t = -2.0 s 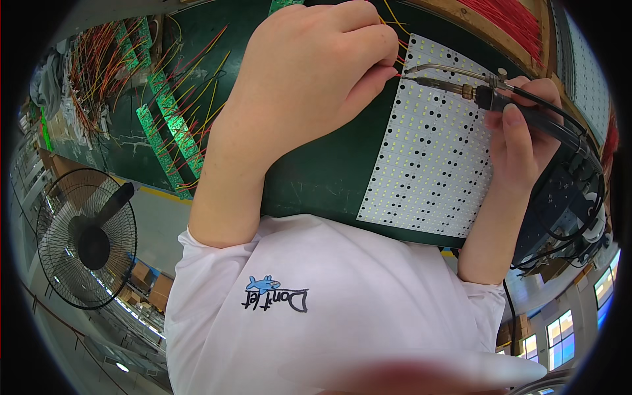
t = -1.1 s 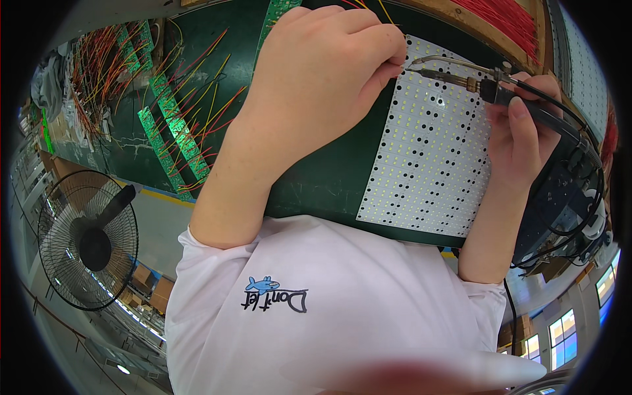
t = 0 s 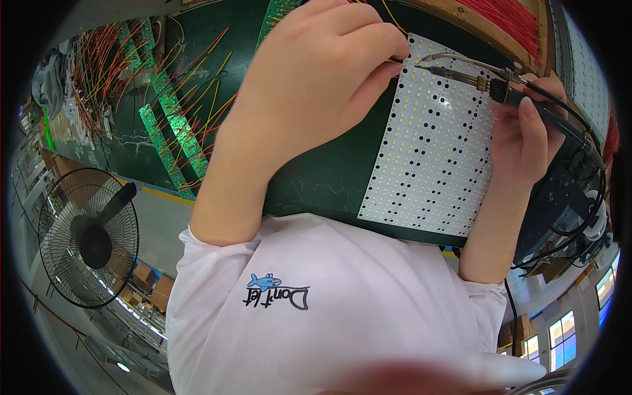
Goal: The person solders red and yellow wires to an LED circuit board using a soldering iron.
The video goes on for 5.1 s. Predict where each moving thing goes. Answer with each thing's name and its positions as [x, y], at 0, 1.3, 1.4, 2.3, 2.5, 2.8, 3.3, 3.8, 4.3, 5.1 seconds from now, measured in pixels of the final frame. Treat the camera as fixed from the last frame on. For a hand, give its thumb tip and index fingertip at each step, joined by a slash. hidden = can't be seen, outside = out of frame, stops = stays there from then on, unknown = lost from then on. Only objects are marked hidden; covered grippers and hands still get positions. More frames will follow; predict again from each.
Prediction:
soldering iron with solder feed tube: [508, 94] [515, 99] [516, 100] [520, 101] stops
green circuit strip with red and yellow wires: [278, 14] [286, 31] [289, 32] [299, 14] [299, 14] [303, 15] [303, 11] [303, 7] [297, 35] [295, 9]
left hand: [402, 61]/[401, 49] [273, 40]/[267, 24] [275, 41]/[269, 25] [301, 65]/[302, 43] [304, 62]/[303, 45] [303, 55]/[302, 40] [307, 59]/[300, 45] [311, 59]/[307, 47] [266, 70]/[273, 58] [318, 73]/[323, 56]
right hand: [525, 100]/[529, 79] [533, 112]/[537, 85] [533, 114]/[537, 86] [540, 117]/[540, 87] [544, 120]/[542, 86] [544, 120]/[543, 87] [543, 118]/[542, 88] [543, 120]/[542, 92] [542, 119]/[543, 91] [543, 118]/[544, 84]

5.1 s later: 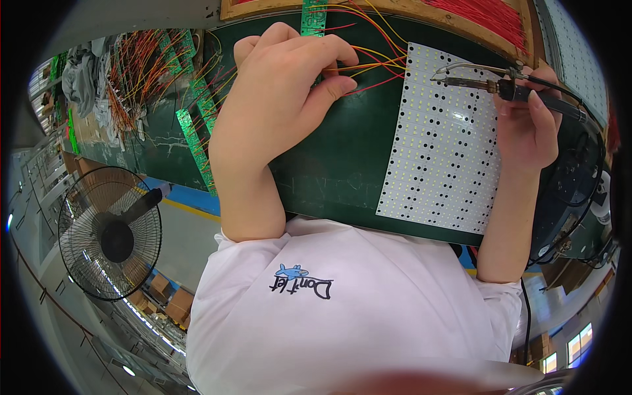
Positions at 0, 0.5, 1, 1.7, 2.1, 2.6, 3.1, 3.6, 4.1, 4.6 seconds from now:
soldering iron with solder feed tube: [512, 91] [513, 91] [514, 102] [493, 95] [493, 93] [486, 94] [483, 92] [503, 95] [497, 96] [500, 100]
green circuit strip with red and yellow wires: [314, 28] [320, 20] [316, 21] [314, 24] [315, 25] [313, 26] [313, 27] [311, 28] [324, 32] [326, 32]
left hand: [335, 81]/[339, 66] [340, 68]/[342, 66] [370, 68]/[366, 66] [365, 66]/[362, 64] [366, 67]/[361, 65] [368, 68]/[363, 66] [368, 69]/[363, 65] [370, 70]/[370, 64] [392, 114]/[382, 95] [380, 93]/[375, 91]
right hand: [535, 103]/[530, 70] [535, 102]/[530, 75] [532, 110]/[531, 92] [503, 97]/[510, 85] [504, 93]/[511, 80] [499, 96]/[504, 84] [494, 95]/[502, 77] [518, 95]/[519, 76] [515, 100]/[517, 83] [514, 102]/[519, 89]

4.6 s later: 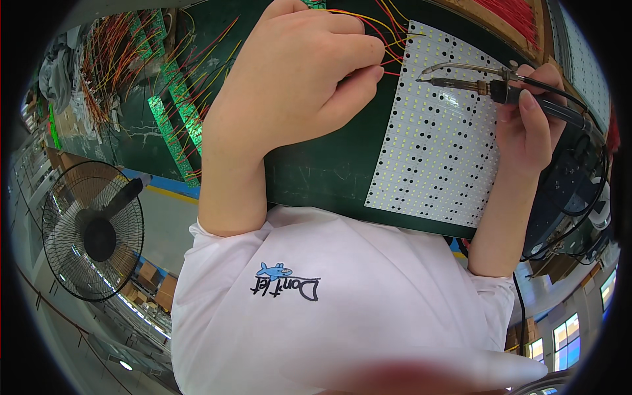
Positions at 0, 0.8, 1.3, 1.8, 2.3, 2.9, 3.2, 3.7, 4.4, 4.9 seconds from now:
soldering iron with solder feed tube: [507, 93] [491, 89] [492, 89] [487, 88] [501, 89] [509, 86] [507, 86] [517, 99] [506, 104] [502, 100]
green circuit strip with red and yellow wires: [314, 5] [315, 5] [315, 5] [313, 5] [313, 5] [298, 8] outside [298, 5] [293, 10] [291, 15]
left hand: [375, 74]/[369, 72] [374, 72]/[364, 71] [373, 70]/[366, 68] [374, 71]/[367, 68] [369, 68]/[363, 66] [314, 88]/[317, 61] [344, 73]/[334, 47] [351, 66]/[345, 54] [334, 71]/[333, 67] [333, 71]/[333, 66]
right hand: [522, 97]/[529, 84] [507, 97]/[512, 79] [506, 98]/[512, 76] [501, 95]/[508, 73] [520, 95]/[523, 71] [529, 95]/[530, 67] [527, 93]/[530, 68] [538, 105]/[538, 95] [525, 109]/[527, 96] [522, 105]/[523, 95]

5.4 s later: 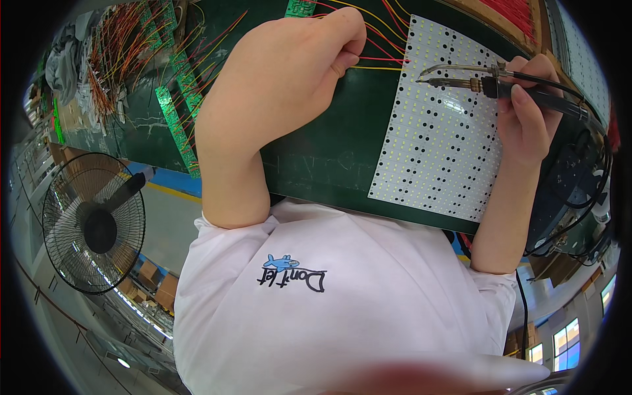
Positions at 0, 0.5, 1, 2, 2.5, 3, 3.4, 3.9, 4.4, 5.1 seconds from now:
soldering iron with solder feed tube: [499, 89] [501, 88] [497, 86] [490, 81] [484, 79] [501, 78] [499, 81] [497, 84] [484, 86] [487, 85]
green circuit strip with red and yellow wires: [300, 9] [299, 11] [299, 13] [299, 14] [298, 14] [296, 15] [292, 22] stops
left hand: [351, 54]/[352, 49] [346, 46]/[343, 42] [354, 73]/[356, 64] [350, 76]/[354, 68] [353, 76]/[357, 68] [351, 76]/[355, 68] [371, 71]/[363, 65] [378, 77]/[367, 70] stops
right hand: [517, 90]/[520, 83] [518, 91]/[521, 83] [516, 91]/[518, 78] [510, 88]/[513, 73] [500, 86]/[505, 71] [519, 82]/[519, 65] [517, 82]/[518, 69] [512, 85]/[516, 76] [499, 96]/[503, 75] [504, 91]/[505, 74]

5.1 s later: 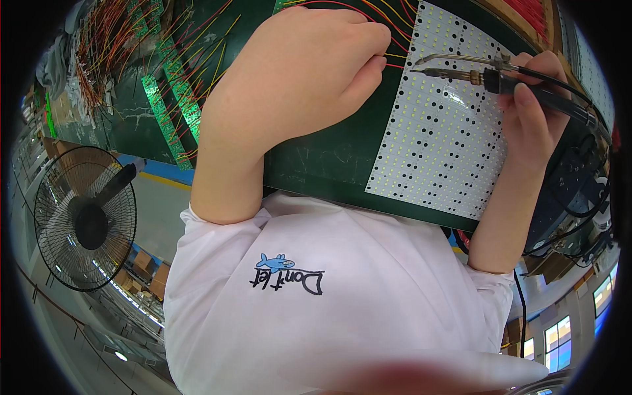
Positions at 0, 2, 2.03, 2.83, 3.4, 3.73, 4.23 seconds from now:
soldering iron with solder feed tube: [500, 83] [518, 100] [520, 99] [528, 113] [525, 114] [544, 137] [549, 150]
green circuit strip with red and yellow wires: [286, 5] outside stops
green circuit strip with red and yellow wires: [181, 91] [181, 91] [181, 91] [188, 59] [177, 70] [197, 129] [272, 115]
left hand: [383, 63]/[370, 55] outside [177, 5]/[175, 1] [173, 66]/[173, 65] [160, 60]/[159, 57] [152, 93]/[160, 95] [263, 60]/[259, 44]
right hand: [518, 92]/[519, 73] [536, 101]/[535, 92] [541, 105]/[539, 95] [552, 122]/[549, 111] [549, 121]/[548, 109] [565, 152]/[566, 144] [571, 165]/[570, 155]

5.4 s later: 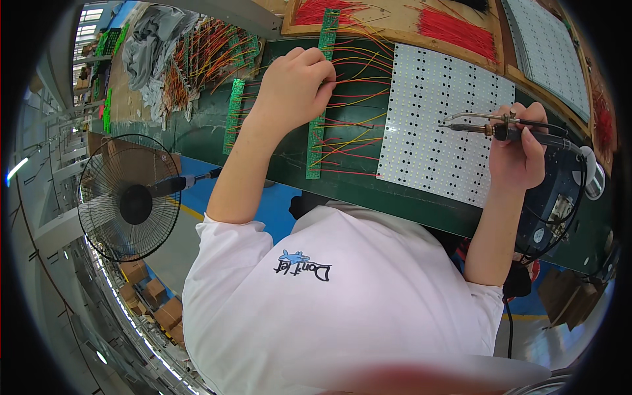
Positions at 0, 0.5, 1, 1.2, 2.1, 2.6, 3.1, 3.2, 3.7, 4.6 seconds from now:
soldering iron with solder feed tube: [506, 132] [505, 130] [506, 126] [504, 126] [508, 127] [503, 122] [502, 120] [500, 120] [475, 105] [457, 98]
green circuit strip with red and yellow wires: [317, 128] [320, 135] [320, 135] [318, 141] [324, 129] [317, 116] [317, 127] [316, 128] [312, 143] [315, 149]
left hand: [327, 84]/[327, 81] [331, 98]/[333, 92] [328, 102]/[327, 96] [335, 102]/[337, 96] [330, 95]/[329, 93] [312, 73]/[309, 67] [362, 75]/[364, 72] [365, 78]/[369, 75] [374, 89]/[375, 85] [368, 96]/[367, 92]
right hand: [524, 134]/[522, 128] [525, 132]/[522, 124] [526, 130]/[523, 120] [524, 125]/[521, 121] [529, 129]/[526, 123] [523, 124]/[520, 112] [521, 122]/[519, 111] [518, 120]/[517, 110] [486, 96]/[491, 94] [464, 96]/[475, 90]

